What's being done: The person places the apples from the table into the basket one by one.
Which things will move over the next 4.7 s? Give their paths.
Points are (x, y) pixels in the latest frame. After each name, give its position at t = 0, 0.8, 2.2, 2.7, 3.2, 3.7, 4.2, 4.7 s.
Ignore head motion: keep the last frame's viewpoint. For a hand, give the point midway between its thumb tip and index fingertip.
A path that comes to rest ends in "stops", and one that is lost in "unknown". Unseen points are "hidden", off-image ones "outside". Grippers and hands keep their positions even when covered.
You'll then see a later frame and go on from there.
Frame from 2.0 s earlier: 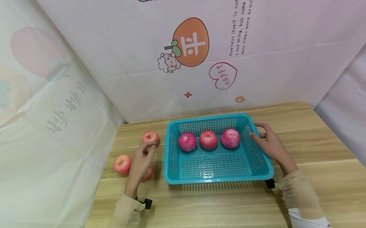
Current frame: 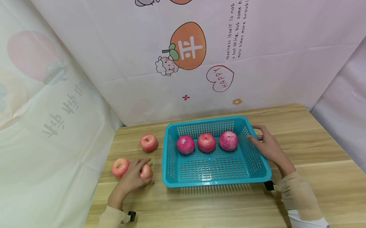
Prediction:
pinkish-yellow apple: (142, 172) (142, 172) (141, 168) (141, 164) (143, 160) (147, 157) (154, 152) (159, 150)
left hand: (155, 169) (154, 171) (154, 165) (154, 161) (155, 158) (160, 155) (167, 150) (173, 147)

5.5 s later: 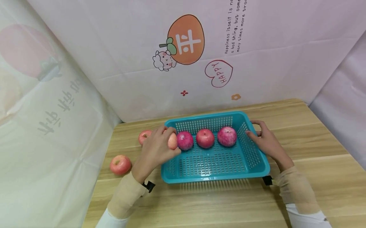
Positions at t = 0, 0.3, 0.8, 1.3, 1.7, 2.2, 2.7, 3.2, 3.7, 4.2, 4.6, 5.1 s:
pinkish-yellow apple: (166, 142) (170, 140) (177, 138) (183, 136) (189, 136) (194, 137) (199, 138) (204, 140) (207, 139) (212, 141) (217, 143) (222, 146)
left hand: (180, 141) (185, 139) (192, 137) (198, 136) (203, 136) (208, 137) (213, 140) (217, 141) (221, 141) (226, 144) (229, 146) (235, 149)

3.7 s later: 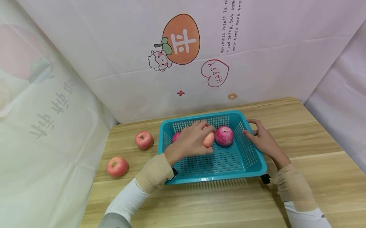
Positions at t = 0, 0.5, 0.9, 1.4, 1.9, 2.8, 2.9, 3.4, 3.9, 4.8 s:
pinkish-yellow apple: (204, 139) (209, 141) (214, 143) (219, 146) (224, 148) (229, 155) (229, 156) (231, 158) stops
left hand: (218, 141) (223, 144) (226, 146) (232, 149) (236, 152) (240, 159) (240, 161) (243, 164) stops

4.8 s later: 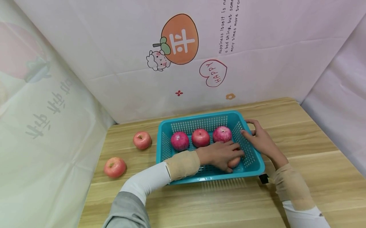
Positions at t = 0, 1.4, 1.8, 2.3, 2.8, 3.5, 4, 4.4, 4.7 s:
left hand: (243, 164) (235, 150) (229, 148) (219, 142) (209, 136) (195, 129) (184, 127) (175, 124) (169, 124)

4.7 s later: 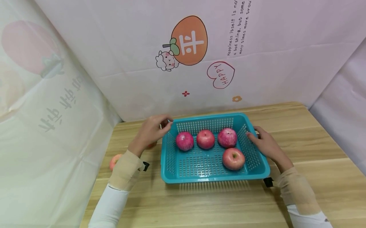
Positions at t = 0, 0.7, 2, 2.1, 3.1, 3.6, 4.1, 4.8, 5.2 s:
left hand: (176, 123) (167, 125) (158, 129) (158, 129) (160, 135) stops

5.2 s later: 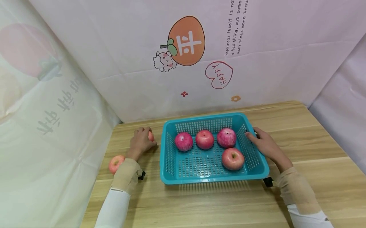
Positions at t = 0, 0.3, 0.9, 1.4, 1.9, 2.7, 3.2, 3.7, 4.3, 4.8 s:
pinkish-red apple: (145, 137) (144, 136) (143, 135) (143, 133) (144, 132) (147, 131) (151, 130) (156, 130) (164, 130) (171, 130)
left hand: (157, 137) (156, 137) (156, 135) (156, 134) (157, 133) (160, 132) (163, 131) (168, 131) (177, 130) (184, 129)

